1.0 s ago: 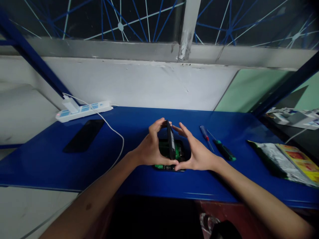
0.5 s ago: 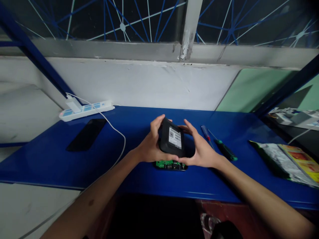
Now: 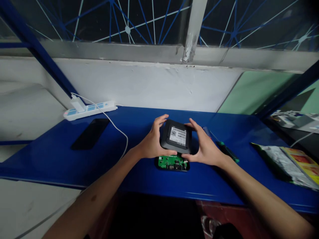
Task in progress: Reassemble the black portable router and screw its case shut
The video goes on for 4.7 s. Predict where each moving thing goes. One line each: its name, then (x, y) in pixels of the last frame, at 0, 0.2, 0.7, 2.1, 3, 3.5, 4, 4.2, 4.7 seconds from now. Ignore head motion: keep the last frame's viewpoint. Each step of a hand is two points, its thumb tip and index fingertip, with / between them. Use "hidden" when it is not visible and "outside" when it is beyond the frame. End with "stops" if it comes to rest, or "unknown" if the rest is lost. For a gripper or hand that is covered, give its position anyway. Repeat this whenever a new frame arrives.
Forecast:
black router cover with white label: (176, 137) (177, 139) (176, 141) (177, 150) (176, 153) stops
left hand: (176, 157)/(167, 116) (174, 156)/(173, 119) (174, 158)/(176, 124) (171, 169)/(179, 134) (171, 176)/(177, 136) (171, 178)/(176, 137) (171, 177)/(176, 139) (171, 177)/(177, 139) (172, 173)/(177, 139)
right hand: (182, 157)/(189, 118) (182, 157)/(189, 119) (183, 160)/(189, 122) (183, 171)/(180, 127) (181, 175)/(178, 131) stops

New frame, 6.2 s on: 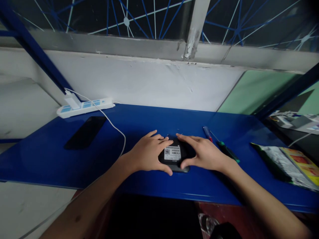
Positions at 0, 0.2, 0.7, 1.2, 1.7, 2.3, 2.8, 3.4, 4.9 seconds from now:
screwdriver with clear and red handle: (208, 135) hidden hidden hidden (207, 123) (200, 123) (201, 124) (200, 127) (196, 124)
left hand: (173, 176)/(172, 143) (172, 176)/(172, 144) (173, 165)/(171, 146) (172, 170)/(173, 146) (171, 175)/(174, 146) (171, 177)/(174, 146) stops
right hand: (180, 166)/(176, 134) (190, 135)/(192, 123) (202, 130)/(207, 128) (203, 130)/(205, 126) (208, 119)/(212, 114) (201, 122)/(204, 115) (205, 121)/(209, 114) (205, 122)/(206, 116) (199, 123)/(204, 119)

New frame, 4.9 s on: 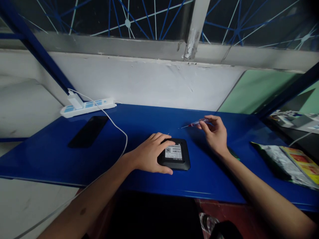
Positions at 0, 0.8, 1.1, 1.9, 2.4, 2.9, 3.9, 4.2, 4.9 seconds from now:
screwdriver with clear and red handle: (197, 123) (200, 128) (195, 136) (192, 136) (192, 126) (186, 129) (187, 134) stops
left hand: (171, 177)/(176, 145) (171, 177)/(176, 143) (172, 176)/(176, 142) (172, 176)/(176, 143) (168, 145)/(167, 135) (170, 175)/(172, 144) (176, 171)/(174, 138) stops
right hand: (200, 122)/(205, 118) (205, 120)/(205, 116) (198, 125)/(196, 122) (195, 127)/(193, 124) (198, 123)/(201, 121) (193, 126)/(195, 124) (194, 127)/(193, 123) (192, 129)/(191, 125) (191, 129)/(191, 125)

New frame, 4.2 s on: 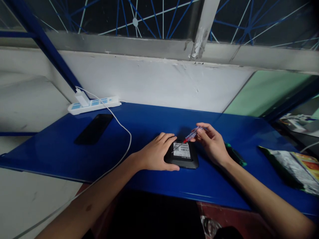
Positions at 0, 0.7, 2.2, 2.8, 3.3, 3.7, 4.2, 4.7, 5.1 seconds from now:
screwdriver with clear and red handle: (190, 136) (191, 136) (206, 129) stops
left hand: (178, 172)/(179, 138) (178, 172)/(178, 139) (175, 169)/(178, 143) (174, 170)/(171, 157) (174, 171)/(171, 156) (174, 170)/(178, 138) stops
right hand: (198, 130)/(196, 126) (197, 130)/(196, 125) (211, 124)/(214, 116) (211, 124)/(213, 116) (211, 124)/(213, 116) (211, 124)/(214, 116) (213, 124)/(212, 115) (212, 123)/(212, 116) (209, 125)/(213, 114)

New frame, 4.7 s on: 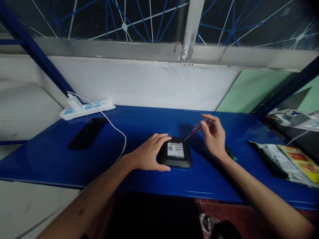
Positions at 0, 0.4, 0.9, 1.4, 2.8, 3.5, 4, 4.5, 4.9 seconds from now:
left hand: (169, 172)/(173, 139) (169, 172)/(172, 138) (169, 173)/(173, 139) (168, 173)/(173, 139) (169, 173)/(172, 139) (169, 172)/(173, 138) (169, 169)/(172, 137) (169, 164)/(170, 133) (170, 165)/(170, 134)

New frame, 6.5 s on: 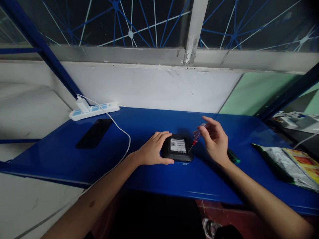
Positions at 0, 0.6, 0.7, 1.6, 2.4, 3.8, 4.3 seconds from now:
screwdriver with clear and red handle: (197, 137) (197, 137) (197, 136) (198, 135) (198, 135) (185, 136) (185, 137)
right hand: (201, 128)/(201, 119) (200, 128)/(200, 122) (202, 128)/(199, 123) (206, 127)/(199, 122) (202, 128)/(201, 117) (193, 134)/(192, 124) (192, 135)/(192, 124)

